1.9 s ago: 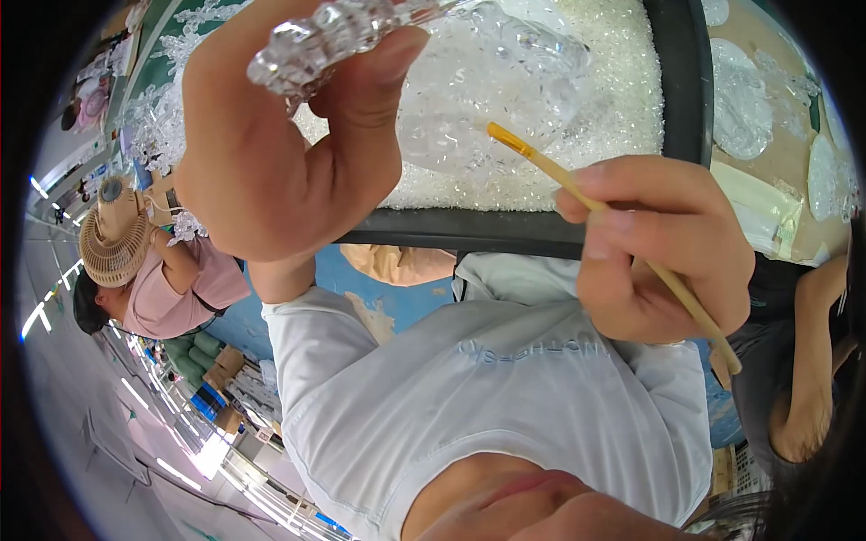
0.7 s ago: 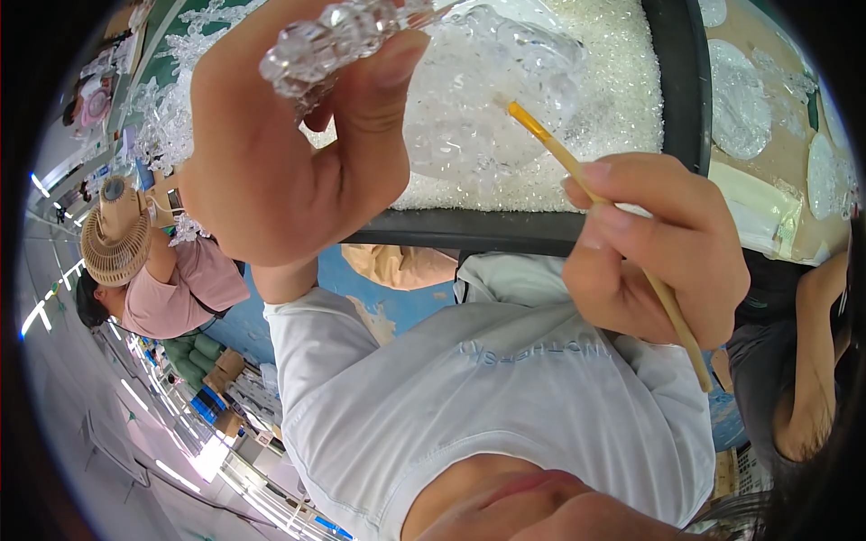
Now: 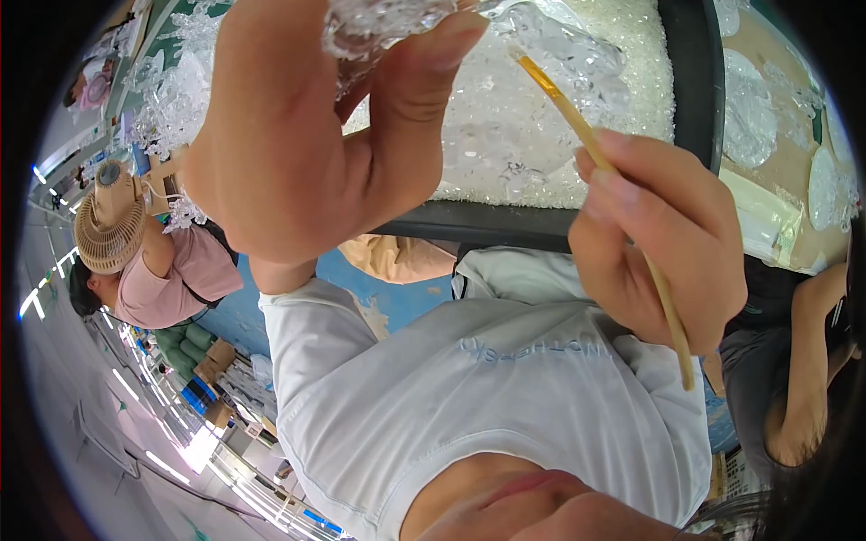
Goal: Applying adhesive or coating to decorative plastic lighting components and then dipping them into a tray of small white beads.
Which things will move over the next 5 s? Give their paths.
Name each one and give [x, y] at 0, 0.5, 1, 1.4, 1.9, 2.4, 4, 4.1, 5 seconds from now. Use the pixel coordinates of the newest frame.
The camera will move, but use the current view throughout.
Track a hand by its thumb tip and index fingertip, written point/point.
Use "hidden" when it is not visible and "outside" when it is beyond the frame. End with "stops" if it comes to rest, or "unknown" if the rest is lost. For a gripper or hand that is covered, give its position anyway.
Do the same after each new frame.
small wooden paintbrush: [620, 196] [614, 210] [621, 215] [619, 225] [686, 224] [697, 235] [684, 266] [682, 267] [660, 259]
clear plastic ornament with round base: [480, 74] [468, 75] [469, 69] [454, 72] [416, 81] [414, 83] [418, 85] [417, 87] [462, 81]
left hand: [441, 17]/outside [437, 11]/outside [434, 4]/outside [377, 11]/outside [346, 25]/outside [336, 29]/outside [228, 106]/[215, 9] [221, 103]/[211, 12] outside
right hand: [597, 188]/[617, 175] [593, 185]/[613, 180] [596, 203]/[623, 206] [603, 212]/[632, 214] [670, 225]/[701, 213] [672, 237]/[700, 222] [674, 300]/[704, 290] [673, 299]/[702, 291] [655, 283]/[677, 267]

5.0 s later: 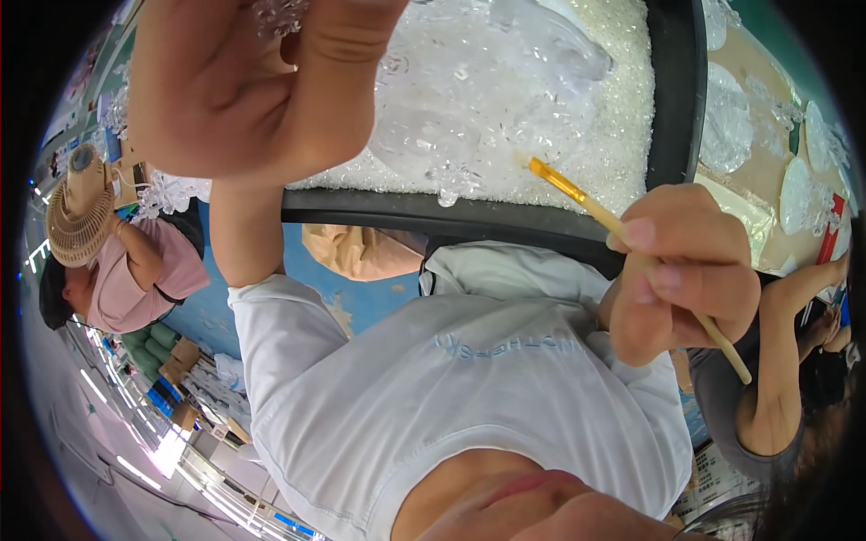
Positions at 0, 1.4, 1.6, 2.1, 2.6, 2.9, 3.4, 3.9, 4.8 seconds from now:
small wooden paintbrush: [647, 254] [601, 234] [600, 237] [592, 246] [704, 313] [643, 241] [671, 185] [653, 64] [586, 86]
clear plastic ornament with round base: [447, 74] [559, 63] [530, 68] [485, 66] hidden hidden hidden hidden hidden
clear plastic ornament with round base: hidden hidden hidden hidden hidden hidden hidden outside [372, 78]
left hand: outside [428, 58]/outside [449, 67]/outside [394, 14]/outside unknown
right hand: [641, 277]/[664, 262] [534, 232]/[593, 231] [564, 227]/[593, 240] [537, 227]/[581, 227] [687, 350]/[705, 308] [628, 217]/[632, 215] [666, 175]/[648, 133] [627, 82]/[626, 85] [554, 117]/[551, 115]

